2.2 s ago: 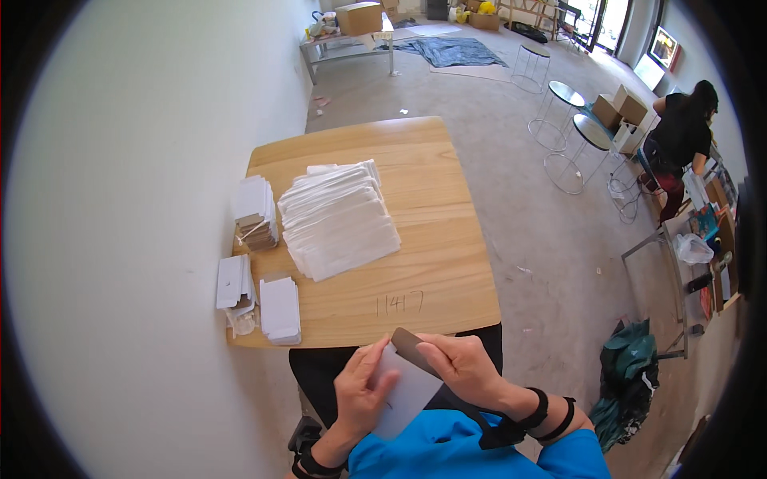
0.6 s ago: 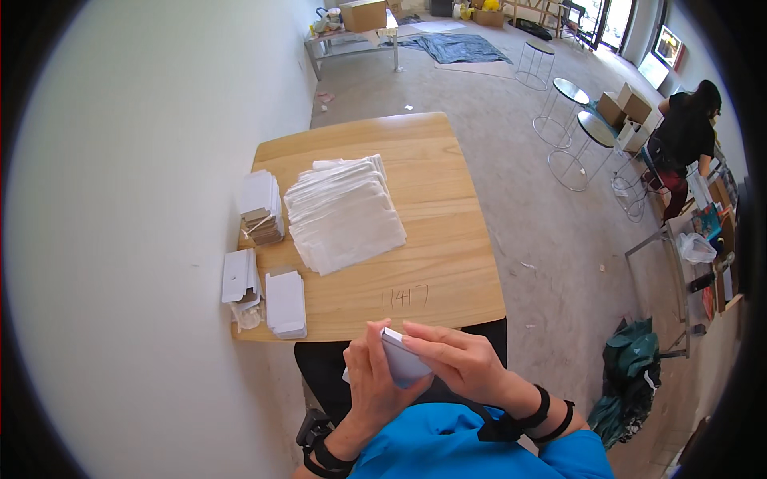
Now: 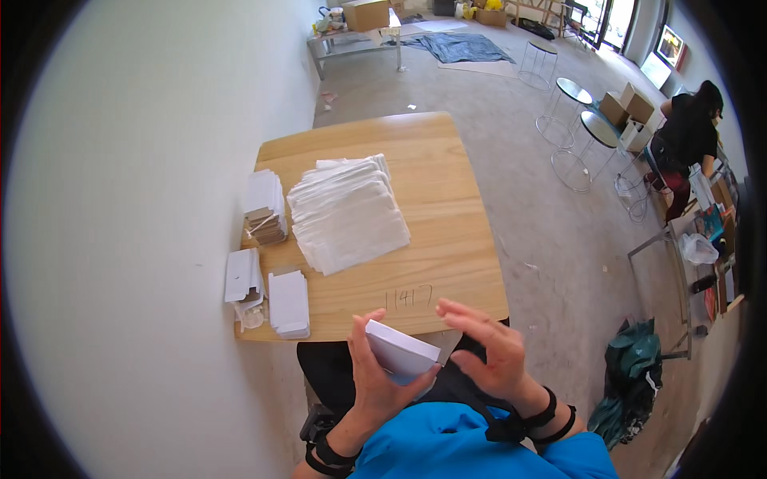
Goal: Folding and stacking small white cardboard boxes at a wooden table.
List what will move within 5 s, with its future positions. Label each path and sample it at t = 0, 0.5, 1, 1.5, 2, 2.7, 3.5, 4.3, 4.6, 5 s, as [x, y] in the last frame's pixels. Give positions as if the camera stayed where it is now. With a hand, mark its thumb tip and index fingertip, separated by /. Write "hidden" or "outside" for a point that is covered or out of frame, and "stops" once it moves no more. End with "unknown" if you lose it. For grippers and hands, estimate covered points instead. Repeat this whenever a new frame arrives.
small white cardboard box: [401, 353] [436, 374] [371, 325] [411, 329] [338, 317] [235, 276] stops
small white cardboard box: [288, 299] [288, 299] [288, 299] [288, 299] [288, 299] [292, 298] [411, 299] hidden hidden hidden
left hand: [436, 367]/[363, 316] [386, 337]/[395, 329] [355, 326]/[369, 320] [367, 335]/[377, 326] [317, 311]/[310, 302] [315, 314]/[271, 293] [388, 325]/[385, 309] [423, 333]/[421, 325] [426, 336]/[426, 328] [426, 336]/[429, 328]
right hand: [448, 358]/[450, 316] [459, 310]/[450, 310] [434, 376]/[431, 367] [415, 365]/[405, 352] [388, 378]/[369, 367] [388, 370]/[377, 360] [427, 318]/[443, 304] [454, 338]/[462, 322] [455, 332]/[463, 321] [463, 338]/[463, 331]

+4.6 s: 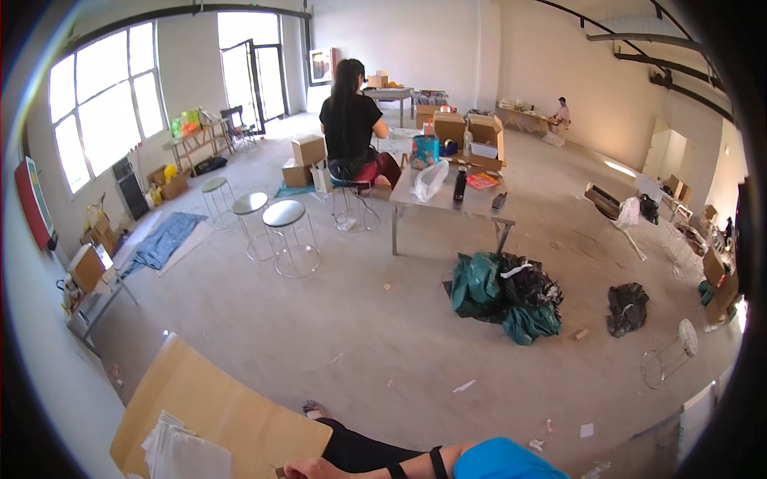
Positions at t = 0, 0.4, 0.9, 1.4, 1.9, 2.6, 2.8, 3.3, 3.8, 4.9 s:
right hand: outside/[290, 474] outside outside outside outside outside/[270, 476] outside/[240, 471] outside outside outside

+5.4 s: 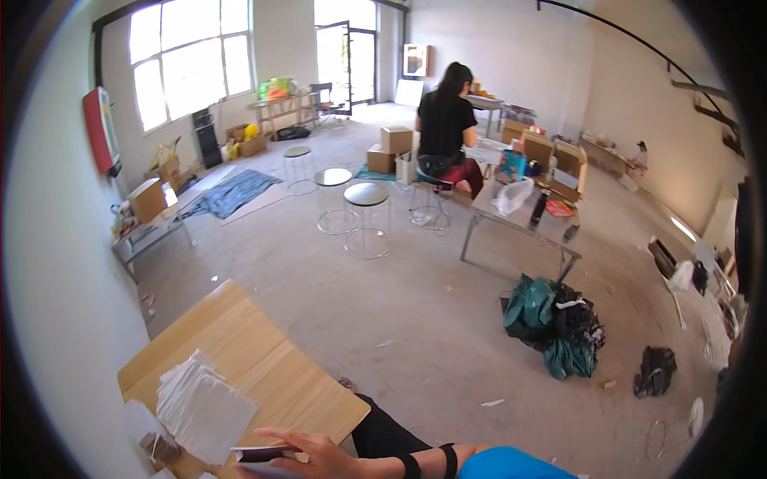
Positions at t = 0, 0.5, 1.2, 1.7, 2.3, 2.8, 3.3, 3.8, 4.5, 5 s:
small white cardboard box: [266, 461] [271, 469] [274, 465] hidden hidden [316, 461] outside outside outside outside
left hand: [315, 470]/[247, 464] [319, 471]/[249, 472] [316, 470]/[253, 457] [310, 467]/[244, 462] [317, 466]/[282, 447] [345, 465]/[284, 457] outside/[305, 468] outside outside outside
right hand: [281, 457]/[269, 434] [297, 462]/[297, 451] [288, 456]/[275, 441] [286, 454]/[277, 446] [299, 449]/[293, 438] [309, 452]/[301, 450] [321, 462]/[314, 462] [339, 471]/[341, 477] outside [324, 477]/[315, 469]

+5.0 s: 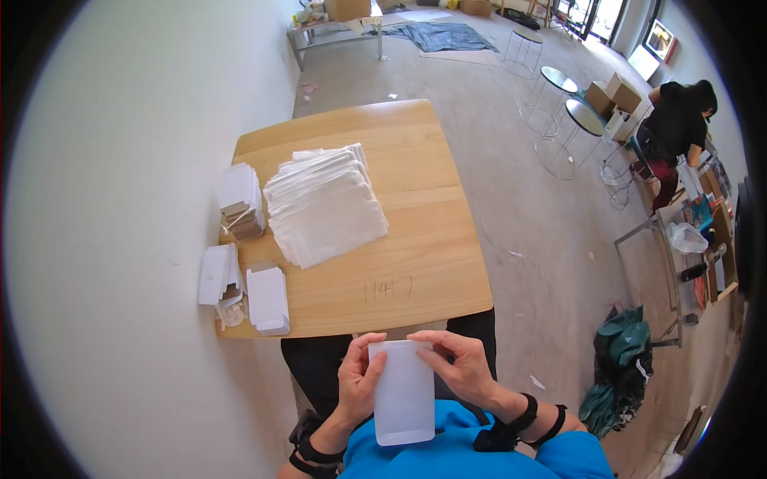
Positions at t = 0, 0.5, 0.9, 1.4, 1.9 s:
small white cardboard box: [403, 392] [410, 393] [400, 391] [395, 377] [380, 381]
left hand: [384, 357]/[382, 338] [379, 356]/[380, 345] [373, 358]/[371, 340] [379, 360]/[367, 328] [375, 365]/[361, 330]
right hand: [421, 355]/[417, 339] [414, 348]/[408, 346] [400, 344]/[395, 338] [393, 337]/[387, 323] [382, 349]/[374, 336]

